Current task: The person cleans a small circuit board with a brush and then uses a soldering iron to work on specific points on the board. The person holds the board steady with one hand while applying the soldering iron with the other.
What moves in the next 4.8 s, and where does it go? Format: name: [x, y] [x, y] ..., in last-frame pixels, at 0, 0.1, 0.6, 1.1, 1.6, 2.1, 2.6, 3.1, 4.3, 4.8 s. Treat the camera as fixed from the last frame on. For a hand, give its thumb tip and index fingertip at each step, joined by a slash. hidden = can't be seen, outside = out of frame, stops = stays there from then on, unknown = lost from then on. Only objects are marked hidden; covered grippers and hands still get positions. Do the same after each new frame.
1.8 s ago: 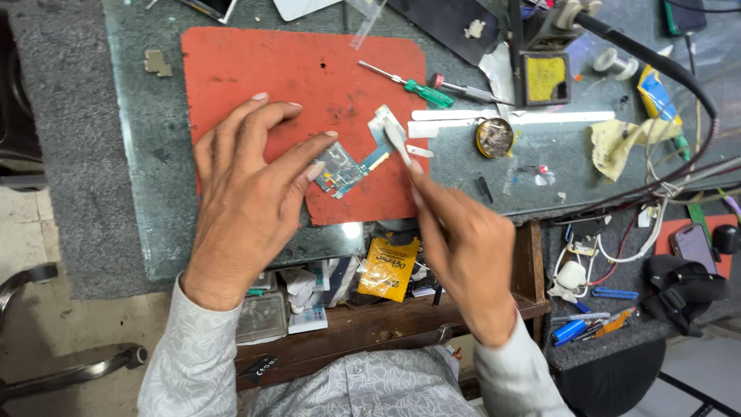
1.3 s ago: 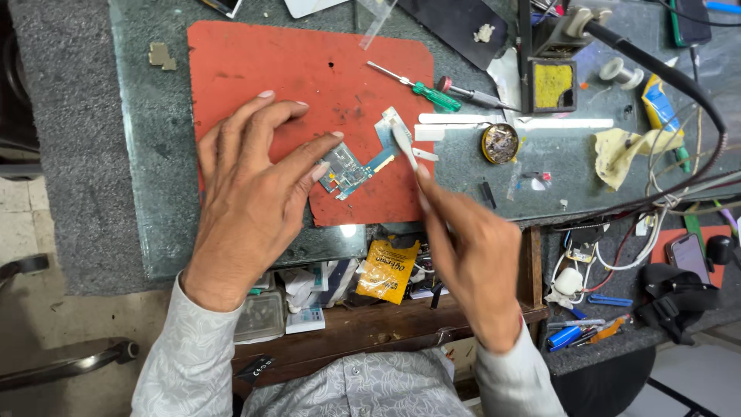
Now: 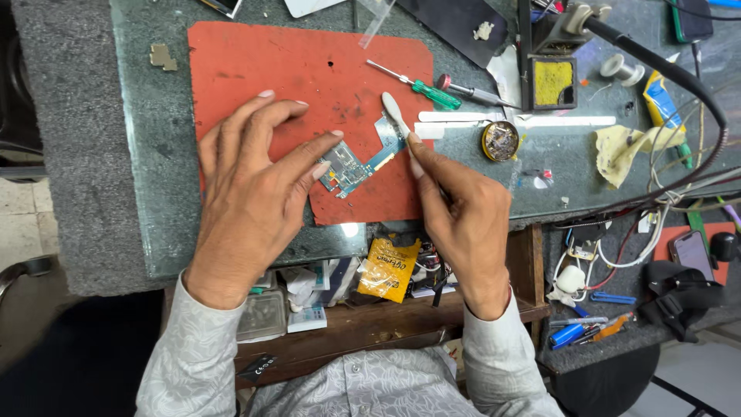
white and yellow toothbrush: [415, 158] [423, 174] [425, 171] [424, 174] [422, 175] [424, 175] [431, 183] [432, 184] [411, 160] [400, 189]
left hand: [315, 178]/[337, 143] [317, 176]/[338, 142] [315, 176]/[335, 143] [315, 178]/[335, 143] [314, 174]/[334, 140] [315, 174]/[333, 141] [315, 174]/[333, 141] [312, 174]/[332, 141] [313, 174]/[322, 142] [374, 333]/[387, 305]
right hand: [423, 170]/[420, 146] [429, 183]/[424, 154] [430, 183]/[424, 152] [429, 183]/[422, 154] [426, 186]/[422, 158] [429, 188]/[424, 162] [437, 198]/[430, 167] [438, 199]/[430, 166] [414, 178]/[406, 148] [413, 205]/[398, 169]

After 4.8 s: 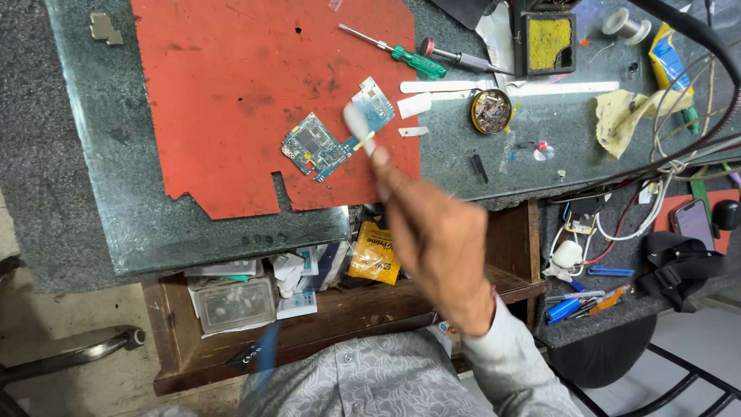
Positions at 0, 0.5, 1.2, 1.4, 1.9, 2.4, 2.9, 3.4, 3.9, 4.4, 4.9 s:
white and yellow toothbrush: [381, 170] [386, 181] [395, 185] [376, 201] [385, 202] [362, 190] [346, 178] [342, 192] [357, 208] [362, 214] [478, 105]
left hand: [354, 331]/[365, 303] [361, 388]/[373, 347] [354, 381]/[360, 317] [350, 366]/[356, 299] [265, 255]/[212, 160] [310, 194]/[273, 146] [309, 195]/[272, 150] [295, 190]/[268, 144] [279, 179]/[267, 158] [279, 178]/[268, 161] [314, 193]/[277, 147]
right hand: [396, 187]/[378, 149] [392, 198]/[382, 162] [399, 203]/[391, 166] [383, 217]/[373, 180] [392, 216]/[378, 184] [367, 208]/[350, 175] [354, 203]/[332, 169] [352, 213]/[327, 174] [356, 225]/[332, 187] [361, 219]/[339, 190] [481, 131]/[486, 101]

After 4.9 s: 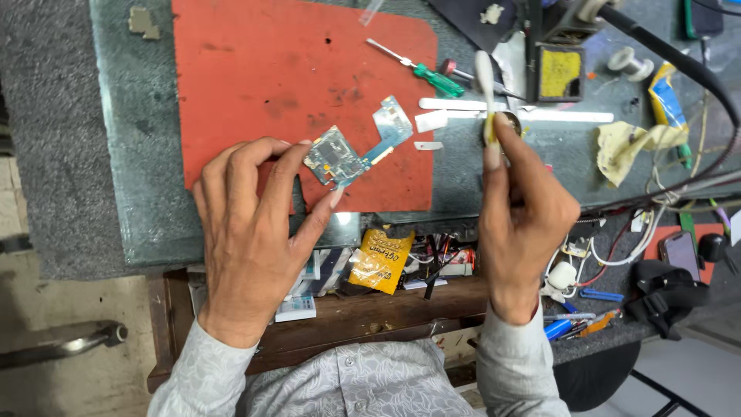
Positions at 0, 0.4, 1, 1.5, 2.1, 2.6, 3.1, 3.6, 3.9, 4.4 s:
small blue circuit board: [355, 161] [363, 170] [347, 143] [341, 143] [338, 156] [335, 150] [332, 146] stops
white and yellow toothbrush: [491, 125] [467, 96] stops
black soldering iron: [644, 36] [644, 36] [655, 44] [648, 102] [449, 207] [428, 214] [420, 205] [405, 205] stops
left hand: [333, 197]/[303, 150] [345, 201]/[320, 153] [350, 205]/[324, 140] [343, 191]/[315, 134] [309, 101]/[300, 106] [328, 103]/[334, 87] [328, 113]/[310, 88] [317, 120]/[311, 97] [323, 121]/[315, 100] [323, 126]/[313, 101]
right hand: [497, 150]/[504, 122] [517, 130]/[551, 102] [640, 11]/[630, 24] [645, 62]/[617, 63] [424, 169]/[418, 151] [385, 179]/[394, 168] [377, 172]/[386, 163] [363, 174]/[370, 162] [359, 174]/[363, 162] [357, 175]/[361, 161]

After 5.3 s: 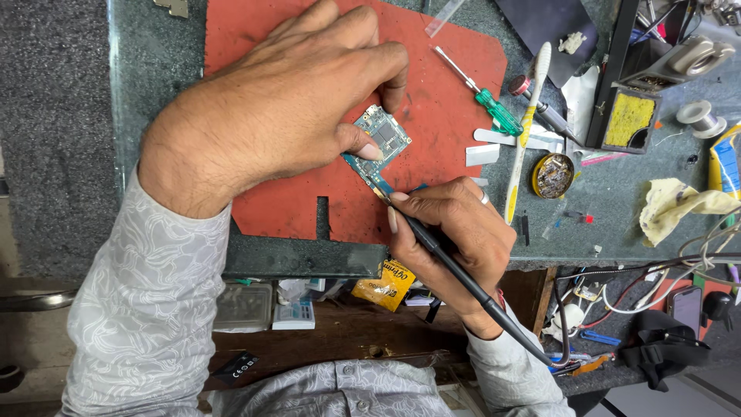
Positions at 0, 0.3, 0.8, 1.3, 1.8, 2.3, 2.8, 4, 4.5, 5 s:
black soldering iron: [440, 254] [440, 253] [441, 254] [440, 253] [439, 252] [439, 253] [441, 254] [573, 251] [593, 265] [441, 266]
right hand: [393, 211]/[405, 201] [393, 210]/[405, 199] [393, 212]/[406, 200] [392, 212]/[404, 202] [394, 213]/[406, 202] [394, 213]/[405, 203] [394, 212]/[405, 202] [559, 192]/[569, 195] [582, 196]/[589, 197] [399, 218]/[412, 211]

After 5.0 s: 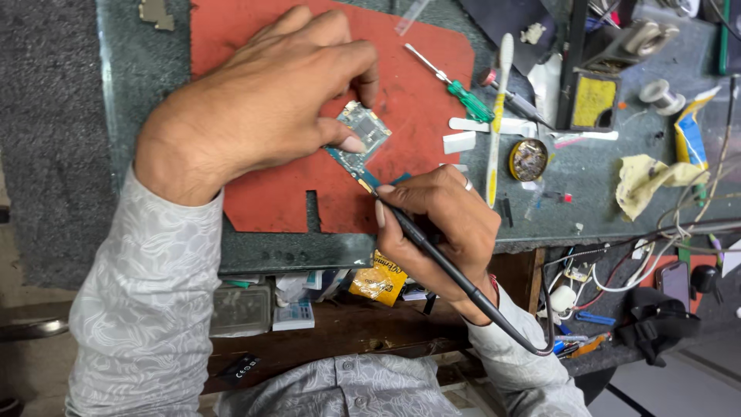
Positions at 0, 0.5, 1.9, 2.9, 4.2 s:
right hand: [383, 203]/[393, 194] [378, 199]/[386, 190] [373, 199]/[381, 187] [369, 197]/[379, 187] [376, 199]/[384, 189]

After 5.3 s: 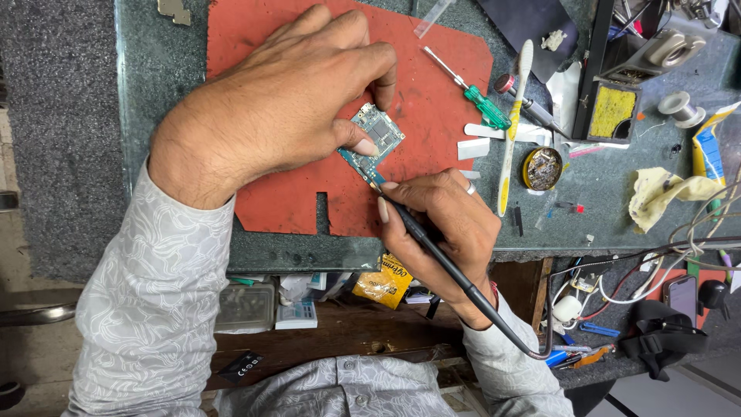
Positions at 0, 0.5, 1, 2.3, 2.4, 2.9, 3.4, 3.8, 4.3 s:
right hand: [385, 202]/[395, 193] [393, 206]/[403, 198] [388, 206]/[398, 197] [396, 199]/[410, 190] [397, 202]/[411, 194] [385, 197]/[402, 192] [385, 197]/[397, 189] [386, 197]/[398, 191] [388, 198]/[402, 193]

